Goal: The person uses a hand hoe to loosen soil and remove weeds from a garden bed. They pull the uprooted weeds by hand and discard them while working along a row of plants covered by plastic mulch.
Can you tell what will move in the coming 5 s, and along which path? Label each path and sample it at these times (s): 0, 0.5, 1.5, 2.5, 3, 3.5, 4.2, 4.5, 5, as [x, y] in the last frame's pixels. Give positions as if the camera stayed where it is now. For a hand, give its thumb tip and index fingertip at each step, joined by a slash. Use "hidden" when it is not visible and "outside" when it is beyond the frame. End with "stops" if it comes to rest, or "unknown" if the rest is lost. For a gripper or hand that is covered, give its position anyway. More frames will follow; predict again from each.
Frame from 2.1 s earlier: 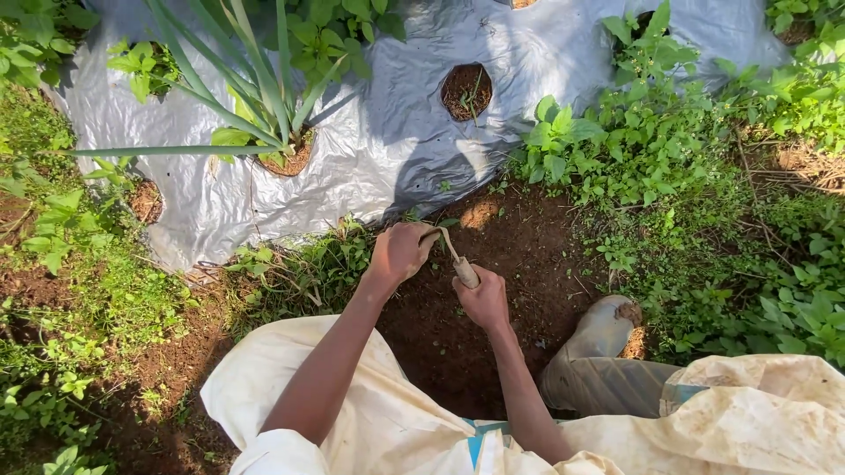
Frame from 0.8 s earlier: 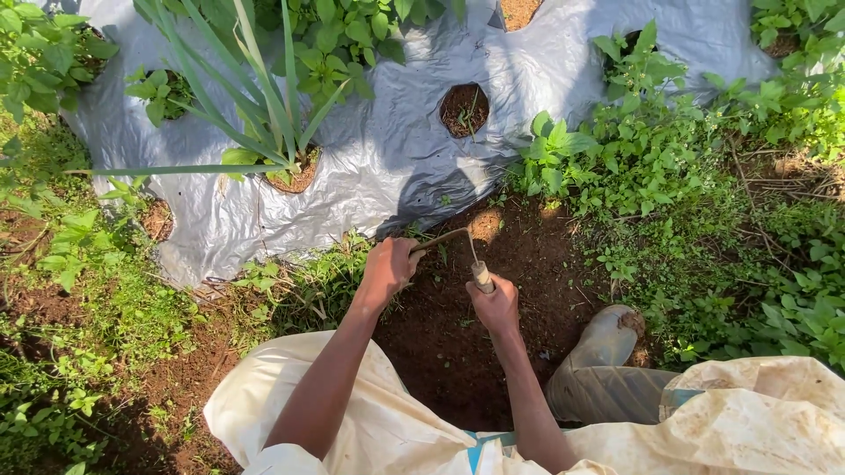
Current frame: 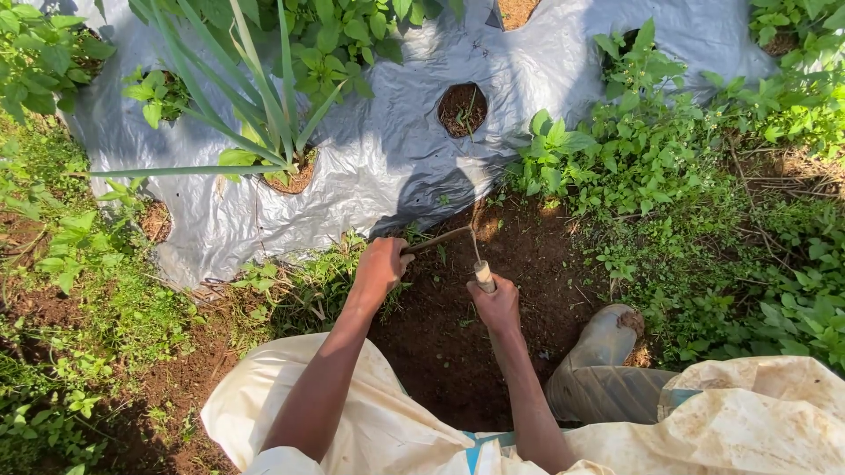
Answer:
hand hoe with wooden handle: [483, 276] [484, 278] [460, 287] [452, 289] [456, 286] [467, 280] [481, 274] stops
left hand: [412, 261]/[411, 255] [405, 264]/[405, 258] [429, 258]/[428, 250] [417, 261]/[421, 255] [420, 260]/[426, 250] [426, 248]/[428, 241] [414, 254]/[416, 241] stops
right hand: [474, 286]/[476, 283] [475, 291]/[480, 283] [450, 304]/[455, 287] [445, 305]/[450, 287] [448, 300]/[454, 283] [460, 291]/[465, 281] [467, 285]/[472, 284] stops

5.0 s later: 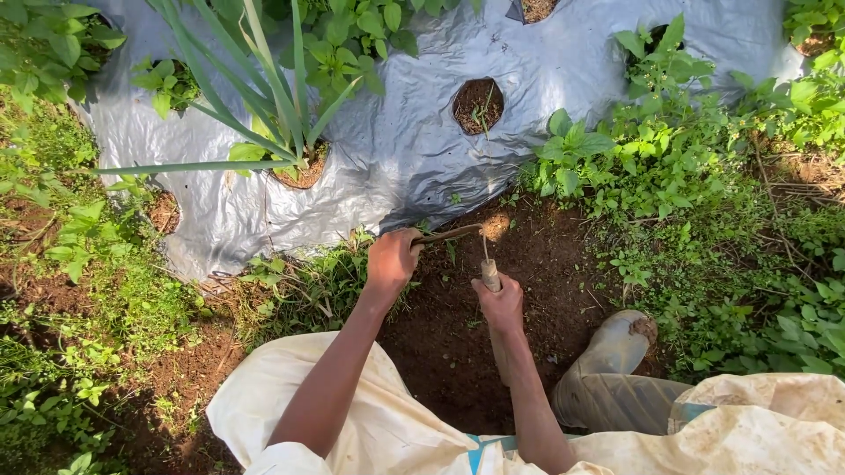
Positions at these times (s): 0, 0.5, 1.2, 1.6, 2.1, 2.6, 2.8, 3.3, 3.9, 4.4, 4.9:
hand hoe with wooden handle: [490, 274] [494, 275] [471, 283] [487, 276] [511, 270] [498, 273] [512, 270] [581, 233] [587, 235] [567, 235] [576, 226]
clump of broad-leaved weeds: [568, 153] [568, 153] [568, 153] [568, 153] [568, 153] [568, 153] [568, 153] [568, 153] [568, 153] [518, 194] [521, 196]
left hand: [420, 250]/[421, 241] [419, 246]/[415, 241] [427, 269]/[424, 257] [421, 261]/[411, 273] [409, 246]/[413, 243] [419, 241]/[418, 237] [427, 249]/[418, 244] [447, 288]/[443, 275] [583, 201]/[597, 184] [523, 207]/[515, 202] [523, 201]/[513, 199]
right hand: [478, 284]/[481, 285] [478, 284]/[482, 289] [462, 300]/[467, 285] [476, 287]/[481, 282] [495, 278]/[499, 292] [484, 282]/[487, 294] [497, 275]/[495, 286] [560, 222]/[559, 232] [570, 234]/[568, 238] [554, 236]/[556, 237] [561, 228]/[560, 233]

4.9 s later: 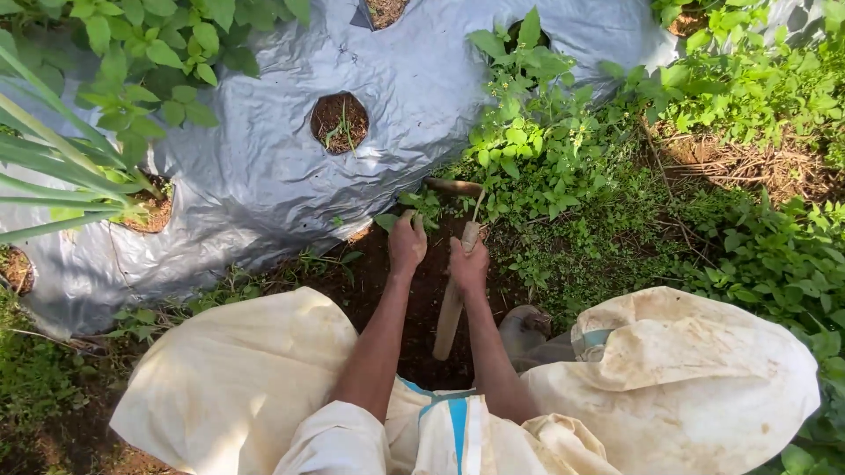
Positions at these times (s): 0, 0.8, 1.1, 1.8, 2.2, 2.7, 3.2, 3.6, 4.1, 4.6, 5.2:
hand hoe with wooden handle: [470, 236] [487, 234] [502, 236] [476, 238] [460, 242] [473, 234] [488, 235] [479, 241] [494, 243] [481, 237] [489, 240]
clump of broad-leaved weeds: [412, 211] [419, 215] [422, 219] [427, 212] [426, 216] [429, 213] [425, 220] [423, 219] [432, 214] stops
left hand: [416, 215]/[410, 212] [416, 222]/[405, 215] [416, 221]/[409, 215] [424, 228]/[411, 215] [424, 220]/[412, 215] [425, 219]/[416, 216] [415, 219]/[402, 220] [409, 219]/[416, 231] stops
right hand: [455, 240]/[456, 245] [471, 227]/[465, 240] [478, 227]/[473, 236] [458, 239]/[455, 248] [447, 247]/[445, 256] [460, 238]/[459, 247] [469, 233]/[462, 242] [460, 237]/[455, 245] [472, 235]/[470, 241] [462, 235]/[458, 241] [472, 235]/[467, 241]

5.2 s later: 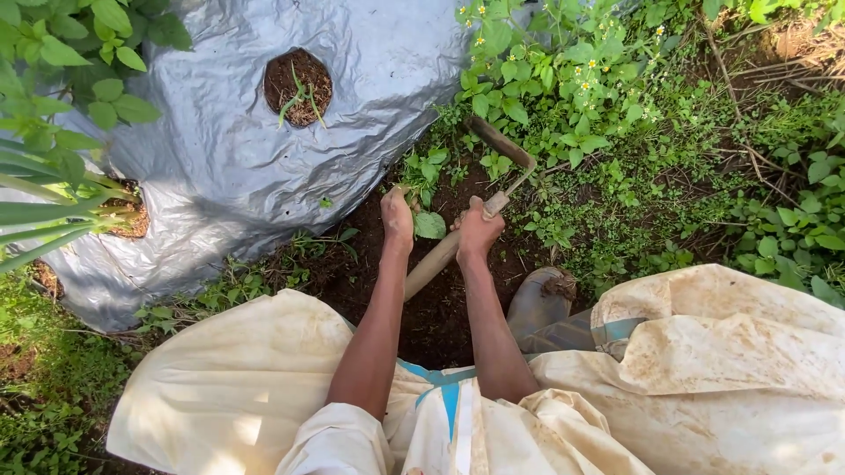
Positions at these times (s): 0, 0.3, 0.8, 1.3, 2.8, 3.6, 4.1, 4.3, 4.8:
hand hoe with wooden handle: [494, 205] [488, 202] [468, 205] [467, 204] [481, 203] [467, 205] [469, 204] [471, 201] [457, 189]
left hand: [403, 188]/[414, 194] [402, 189]/[416, 192] [410, 183]/[404, 180] [416, 161]/[419, 169] [410, 155]/[404, 161] [414, 162]/[405, 167] stops
right hand: [474, 200]/[468, 208] [467, 198]/[461, 206] [453, 211]/[453, 220] [452, 207]/[452, 219] [463, 204]/[457, 213] [451, 210]/[448, 218] [453, 209]/[449, 217] [448, 206]/[448, 213] [444, 193]/[446, 202]

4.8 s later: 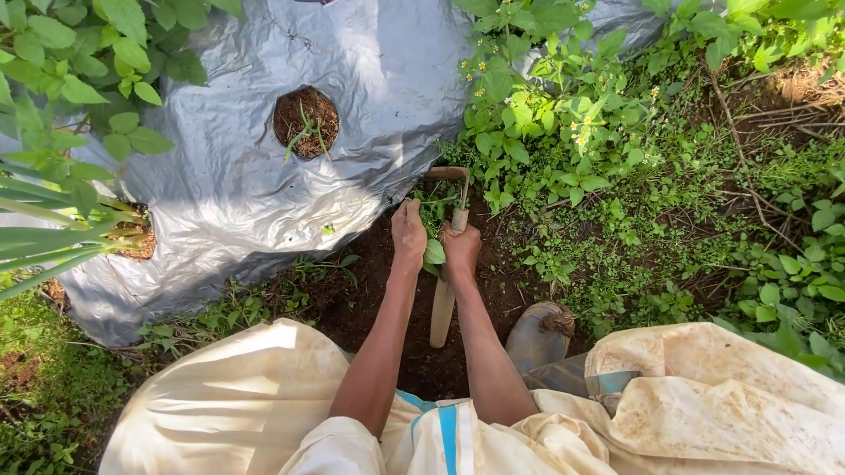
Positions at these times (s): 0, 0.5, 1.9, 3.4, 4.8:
hand hoe with wooden handle: [459, 220] [458, 221] [476, 233] [462, 247] [416, 285]
clump of broad-leaved weeds: [432, 219] [405, 242] [257, 309] stops
left hand: [416, 199]/[412, 199] [389, 227]/[395, 227] [435, 208]/[429, 205] [429, 233]/[404, 206] [350, 272]/[354, 264]
right hand: [446, 224]/[448, 232] [443, 224]/[441, 233] [466, 235]/[461, 244] [452, 248]/[447, 255] [400, 282]/[396, 293]

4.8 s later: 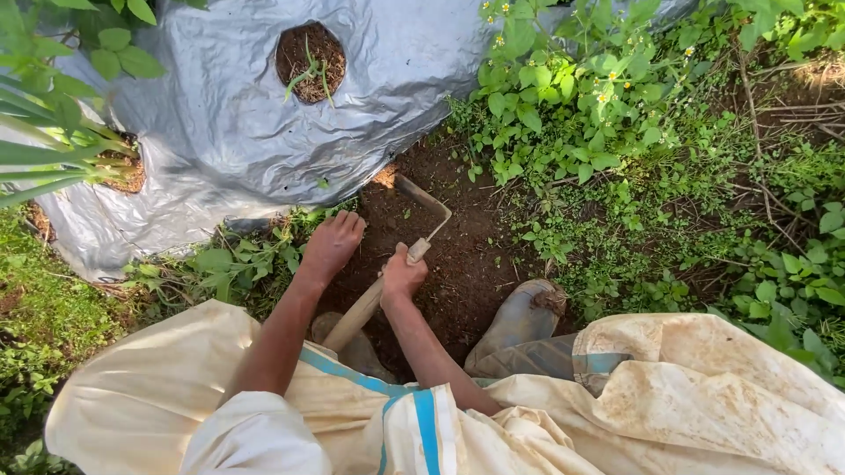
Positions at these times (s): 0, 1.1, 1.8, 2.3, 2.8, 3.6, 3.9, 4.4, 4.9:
hand hoe with wooden handle: [417, 251] [473, 235] [435, 237] [460, 185] [588, 207] [518, 214] [554, 235] [530, 234] [512, 221]
left hand: [351, 231]/[356, 223] [367, 265]/[374, 239] [400, 224]/[407, 192] [440, 145]/[435, 111] [435, 133]/[434, 134] [487, 177]/[490, 174] [485, 178]/[478, 184] [478, 174]/[478, 183] [453, 155]/[460, 156]
right hand: [401, 245]/[396, 257] [461, 227]/[449, 235] [422, 236]/[422, 244] [438, 204]/[439, 208] [567, 193]/[559, 200] [506, 197]/[499, 203] [548, 212]/[539, 218] [519, 213]/[510, 220] [499, 205]/[495, 207]

